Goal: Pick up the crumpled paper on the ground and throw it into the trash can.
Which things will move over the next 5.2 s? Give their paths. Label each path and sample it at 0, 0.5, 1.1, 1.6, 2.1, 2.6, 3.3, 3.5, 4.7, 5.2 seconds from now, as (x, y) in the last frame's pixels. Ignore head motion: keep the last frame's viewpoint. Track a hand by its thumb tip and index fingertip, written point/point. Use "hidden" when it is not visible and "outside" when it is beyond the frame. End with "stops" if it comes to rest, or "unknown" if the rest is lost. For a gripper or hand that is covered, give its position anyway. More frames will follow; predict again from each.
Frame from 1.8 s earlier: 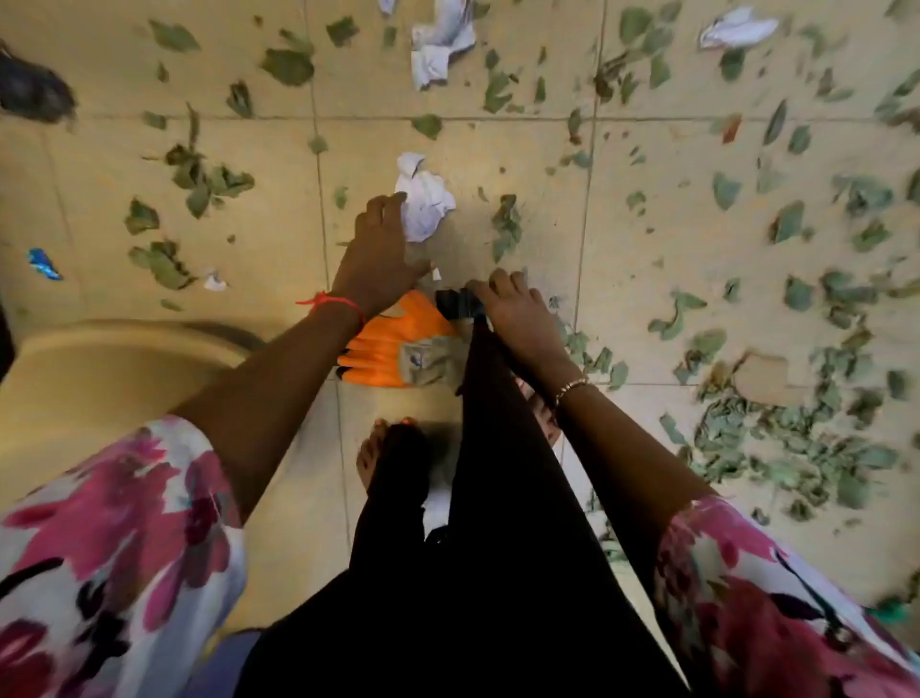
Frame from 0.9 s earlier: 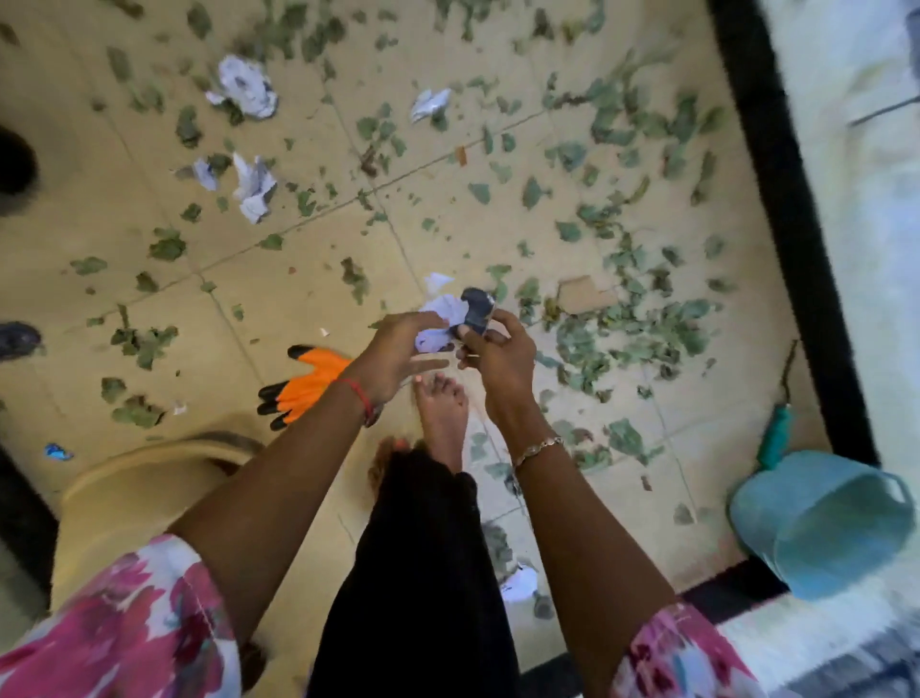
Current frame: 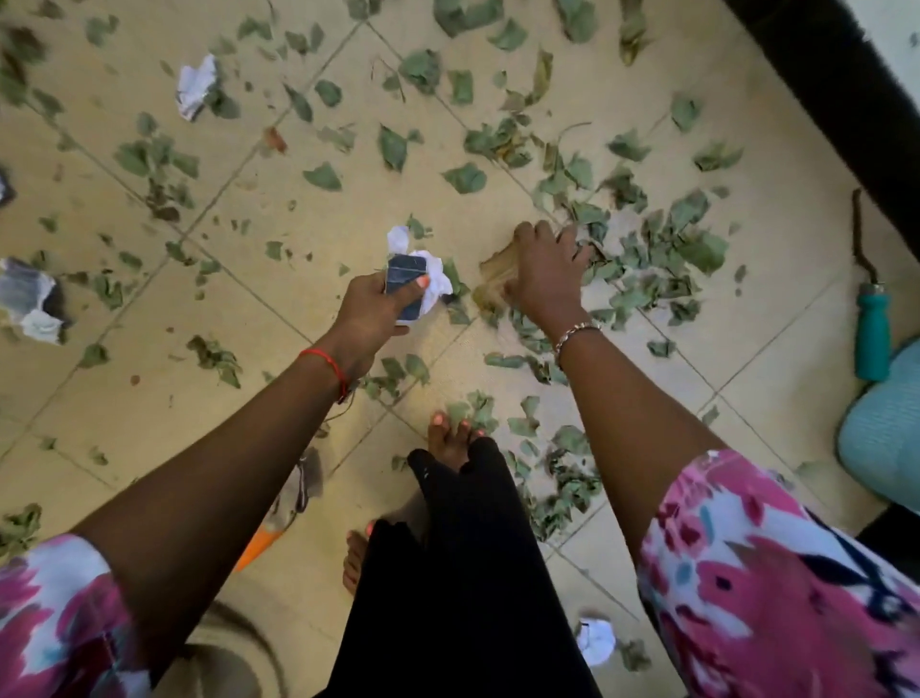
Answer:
crumpled white paper: (428, 273) (499, 440) outside (568, 681) outside outside hidden hidden hidden hidden
dark gray scrap: (405, 284) (461, 425) outside (554, 655) outside hidden hidden hidden hidden hidden
brown cardboard piece: (497, 278) (617, 482) hidden hidden hidden outside hidden hidden hidden hidden
crumpled white paper: (595, 640) (595, 640) (595, 640) (584, 640) outside hidden hidden hidden hidden hidden
left hand: (422, 277)/(418, 271) (483, 441)/(482, 422) outside (562, 667)/(559, 668) outside outside unknown
right hand: (526, 273)/(525, 234) (624, 484)/(606, 447) outside (582, 662)/(600, 657) outside outside unknown

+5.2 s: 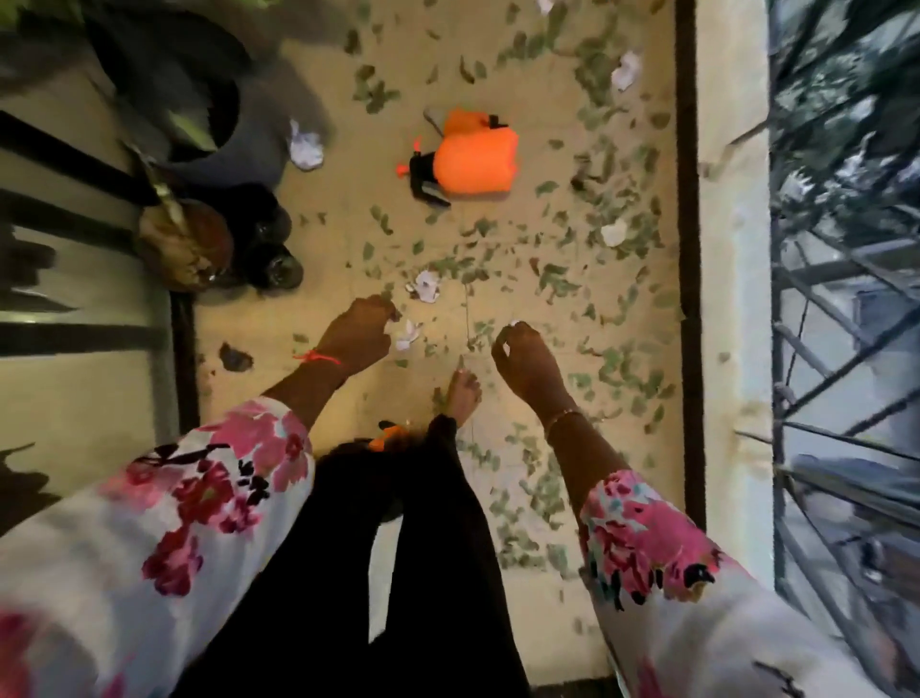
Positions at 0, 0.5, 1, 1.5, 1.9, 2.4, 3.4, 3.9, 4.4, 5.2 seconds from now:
crumpled white paper: (408, 337) (408, 337) (411, 332) (387, 338) (366, 343) (369, 344) (448, 314) (487, 263) outside outside
crumpled white paper ball: (425, 285) (425, 285) (421, 284) (408, 296) (358, 332) (364, 332) (455, 303) hidden hidden hidden
folded white paper scrap: (514, 327) (514, 327) (514, 327) (514, 327) (514, 327) (514, 327) (517, 320) (550, 271) outside outside
left hand: (384, 335)/(390, 315) (393, 350)/(392, 331) (399, 338)/(410, 326) (394, 332)/(386, 326) (371, 334)/(370, 332) (373, 335)/(367, 329) (458, 312)/(458, 308) (499, 256)/(499, 251) outside outside
right hand: (501, 342)/(502, 344) (448, 322)/(451, 323) (427, 298)/(428, 275) (413, 303)/(414, 304) (386, 321)/(383, 322) (392, 320)/(389, 319) (517, 327)/(517, 329) (549, 275)/(544, 271) outside outside

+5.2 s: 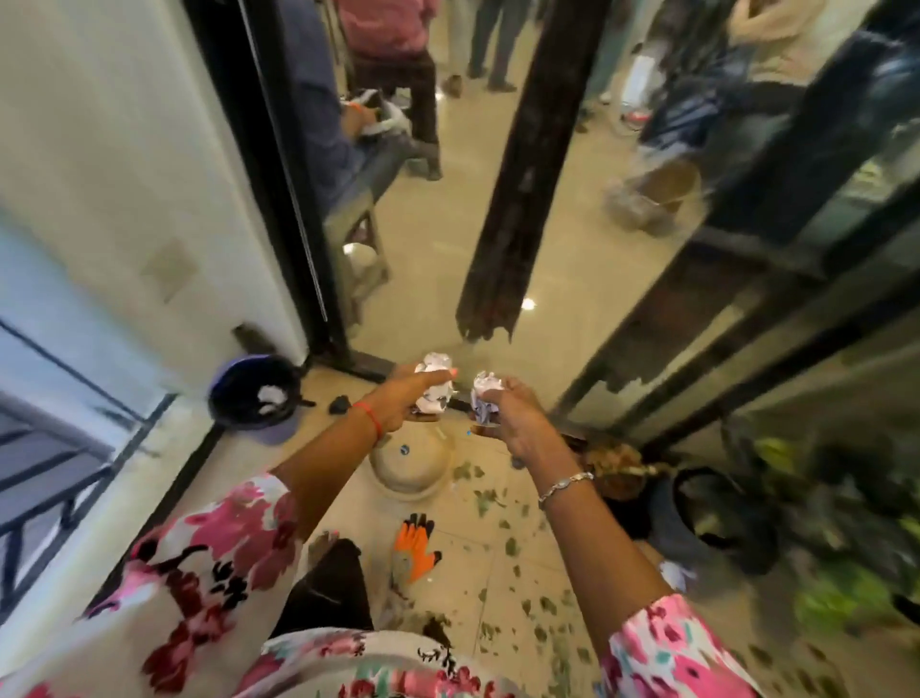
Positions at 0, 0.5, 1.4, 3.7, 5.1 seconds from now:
crumpled white paper: (434, 384) (242, 361) (243, 369) hidden hidden
folded white paper scrap: (486, 396) (299, 334) hidden hidden hidden
left hand: (457, 374)/(452, 378) (239, 337)/(237, 340) (208, 361)/(212, 370) outside (675, 603)/(687, 588)
right hand: (476, 394)/(480, 384) (300, 342)/(300, 326) (245, 371)/(258, 357) outside (721, 679)/(715, 676)

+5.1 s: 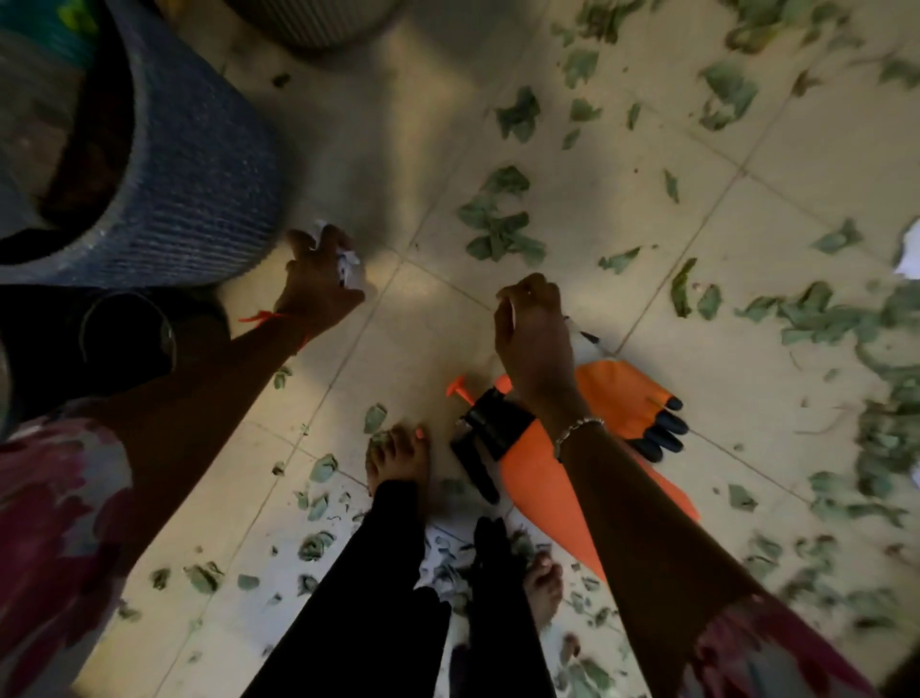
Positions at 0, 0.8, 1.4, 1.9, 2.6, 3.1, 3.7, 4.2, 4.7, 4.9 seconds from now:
crumpled white paper: (339, 259) (865, 241) (856, 264) outside outside outside outside outside outside outside
crumpled printed paper ball: (910, 252) (910, 252) (910, 252) outside outside hidden outside outside hidden hidden
left hand: (363, 295)/(343, 241) (832, 296)/(856, 236) (840, 305)/(856, 264) outside outside outside outside outside outside outside
right hand: (507, 306)/(503, 306) (905, 359)/outside (913, 279)/(916, 250) outside (871, 432)/(871, 418) outside outside outside outside outside

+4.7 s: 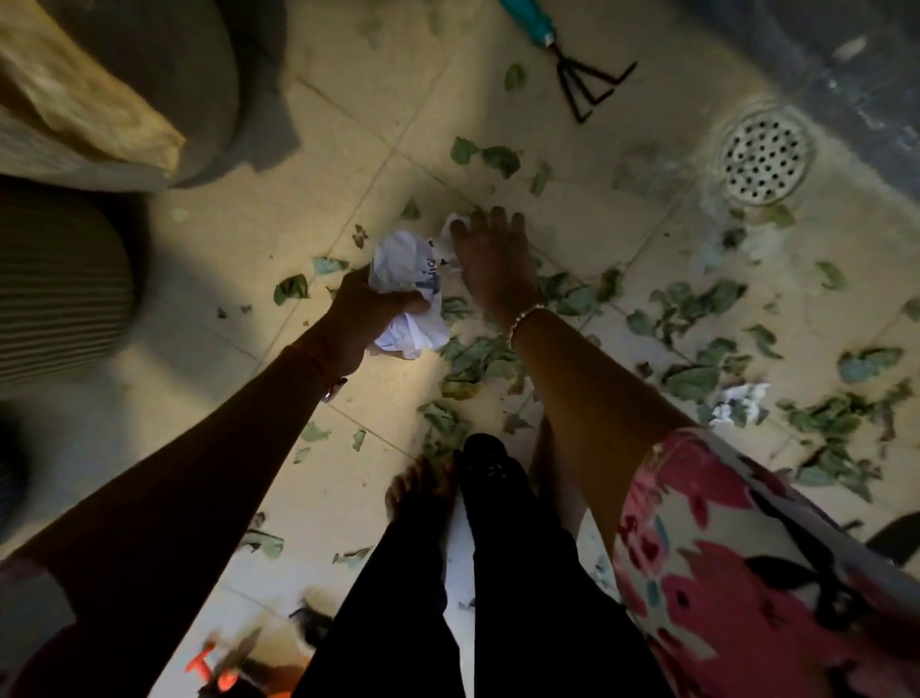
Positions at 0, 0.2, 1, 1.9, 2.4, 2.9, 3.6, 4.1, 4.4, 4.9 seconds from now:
crumpled white paper: (407, 295) (441, 286) (893, 438) (681, 383) (919, 640) hidden outside (598, 362) (614, 353) outside
crumpled white paper: (451, 237) (485, 245) outside (734, 374) hidden hidden hidden hidden hidden hidden
small crumpled paper scrap: (740, 404) (740, 404) (740, 404) (740, 404) (740, 404) (740, 404) (740, 404) (740, 404) (703, 443) outside
left hand: (424, 303)/(411, 273) (480, 298)/(465, 264) (902, 465)/(911, 443) (658, 388)/(657, 362) outside unknown
right hand: (472, 246)/(459, 211) (486, 253)/(481, 228) (911, 493)/(895, 476) outside unknown

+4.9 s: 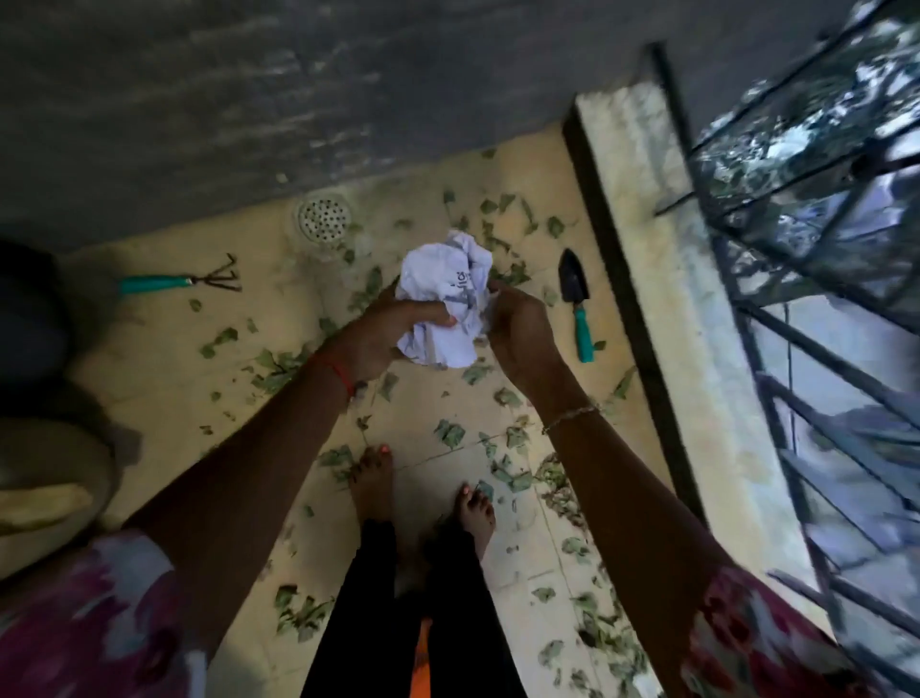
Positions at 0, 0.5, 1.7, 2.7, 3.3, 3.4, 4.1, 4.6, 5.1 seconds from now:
crumpled white paper: (443, 299) hidden hidden hidden hidden hidden outside outside hidden

